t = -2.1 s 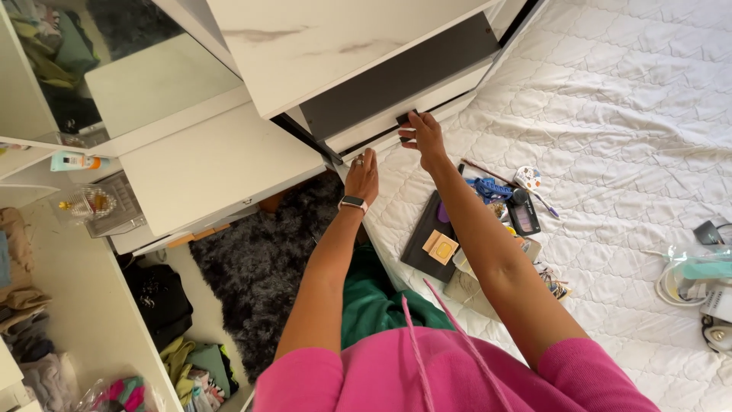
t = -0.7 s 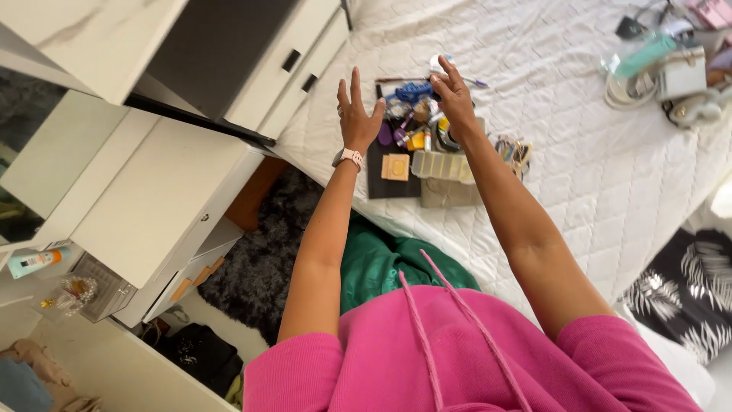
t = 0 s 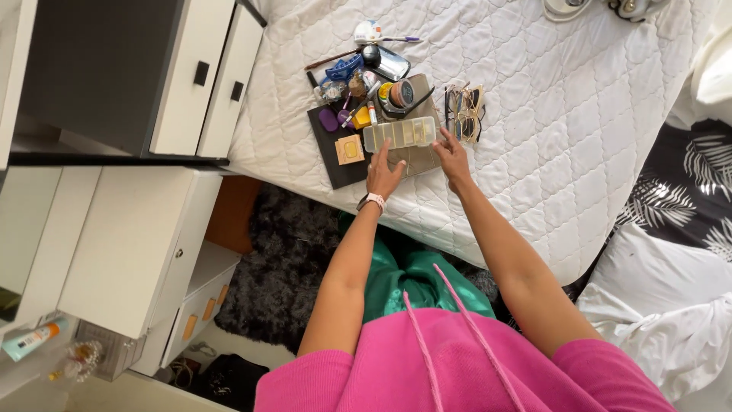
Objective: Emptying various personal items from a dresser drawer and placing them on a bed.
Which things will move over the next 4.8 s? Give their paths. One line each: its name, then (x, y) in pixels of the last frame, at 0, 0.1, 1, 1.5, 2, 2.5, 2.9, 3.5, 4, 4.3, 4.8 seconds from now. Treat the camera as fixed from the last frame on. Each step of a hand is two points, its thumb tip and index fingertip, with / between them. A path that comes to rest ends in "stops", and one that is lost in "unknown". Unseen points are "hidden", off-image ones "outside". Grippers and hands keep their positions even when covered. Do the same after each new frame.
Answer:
gray Starbucks planner: (412, 149) (412, 149) (413, 134) (418, 133) (433, 166) (407, 90) (362, 81) (198, 80) outside outside outside
translucent pill organizer: (400, 134) (399, 134) (391, 116) (392, 105) (392, 132) stops
left hand: (404, 163)/(389, 139) (412, 162)/(401, 139) (412, 150)/(409, 117) (411, 136)/(410, 106) (397, 148)/(380, 148) (348, 100)/(346, 84) (290, 96)/(291, 78) (109, 120)/(126, 110) outside outside (40, 19)/outside
right hand: (432, 143)/(442, 127) (437, 147)/(445, 135) (420, 142)/(446, 131) (426, 146)/(436, 136) (459, 171)/(450, 161) (457, 131)/(441, 99) (413, 93)/(396, 95) (227, 47)/(245, 52) outside outside outside

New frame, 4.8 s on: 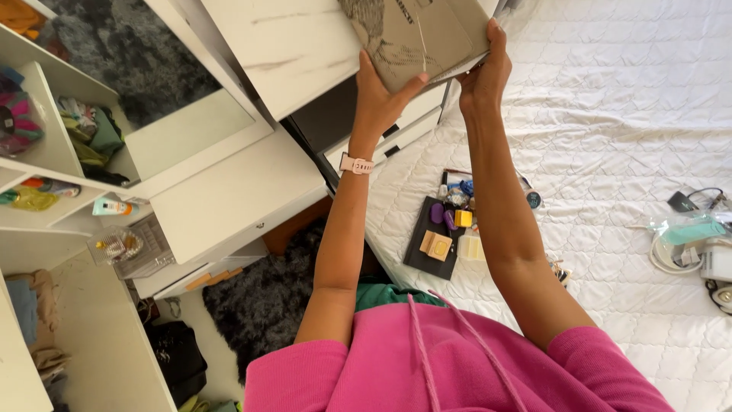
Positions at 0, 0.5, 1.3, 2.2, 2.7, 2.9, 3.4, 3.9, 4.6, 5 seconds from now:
gray Starbucks planner: (417, 25) (479, 127) (422, 114) (403, 65) (394, 100) stops
black book with gold lettering: (432, 238) (432, 238) (432, 238) (432, 238) (432, 238) (432, 238) (432, 238) (432, 238) (435, 228) (441, 226)
small tan box: (435, 245) (435, 245) (435, 245) (435, 245) (435, 245) (435, 245) (435, 245) (435, 245) (435, 245) (448, 236)
left hand: (426, 78)/(360, 48) (477, 179)/(407, 121) (440, 164)/(387, 127) (398, 101)/(359, 82) (425, 121)/(410, 113) (455, 136)/(445, 124) (515, 188)/(507, 174) (475, 220)/(467, 209) (428, 248)/(408, 240) (438, 236)/(425, 247)
right hand: (492, 23)/(476, 31) (554, 123)/(540, 132) (484, 116)/(475, 126) (435, 77)/(437, 61) (494, 125)/(489, 118) (529, 152)/(522, 141) (588, 222)/(585, 208) (527, 240)/(522, 230) (456, 256)/(460, 256) (454, 256)/(454, 258)

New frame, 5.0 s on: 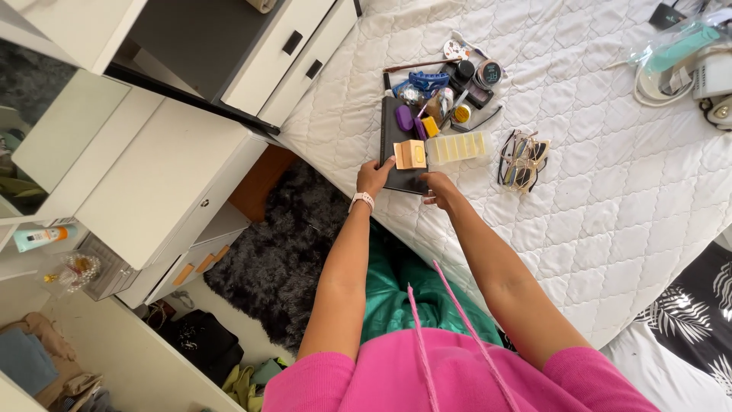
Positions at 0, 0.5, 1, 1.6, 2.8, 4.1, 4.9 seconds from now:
black book with gold lettering: (401, 145) (391, 158) (365, 113) (289, 96) (248, 93) (202, 54) (203, 52)
small tan box: (409, 154) (417, 163) (412, 171) stops
left hand: (393, 160)/(383, 176) (389, 165)/(377, 181) (358, 156)/(352, 180) (269, 137)/(284, 152) (237, 137)/(228, 149) (221, 91)/(224, 93) (215, 78)/(233, 83)
right hand: (420, 175)/(422, 176) (412, 174)/(415, 193) (402, 143)/(400, 151) (344, 103)/(341, 79) (288, 108)/(286, 94) (248, 55)/(240, 43) (252, 53)/(247, 34)

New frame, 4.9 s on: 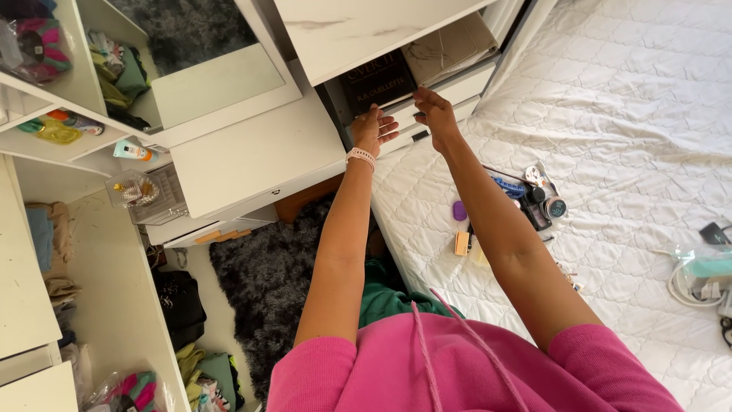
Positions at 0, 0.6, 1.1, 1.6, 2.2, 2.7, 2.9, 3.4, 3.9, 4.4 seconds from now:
white drawer with black handle: (409, 112) (409, 112) (409, 112) (409, 112) (409, 112) (409, 112) (409, 112) (409, 112) (423, 115) (430, 125)
left hand: (374, 104)/(382, 113) (421, 110)/(410, 90) (442, 108)/(440, 88) (523, 144)/(519, 125) (540, 234)/(532, 216) (516, 245)/(502, 227) (495, 210)/(479, 193) (444, 139)/(436, 134) (415, 106)/(420, 105) (417, 121)/(424, 119)
right hand: (418, 104)/(419, 88) (499, 145)/(501, 133) (511, 135)/(511, 125) (562, 180)/(564, 165) (581, 263)/(583, 251) (549, 264)/(551, 256) (540, 231)/(539, 222) (496, 151)/(494, 141) (434, 100)/(428, 100) (443, 115)/(432, 115)

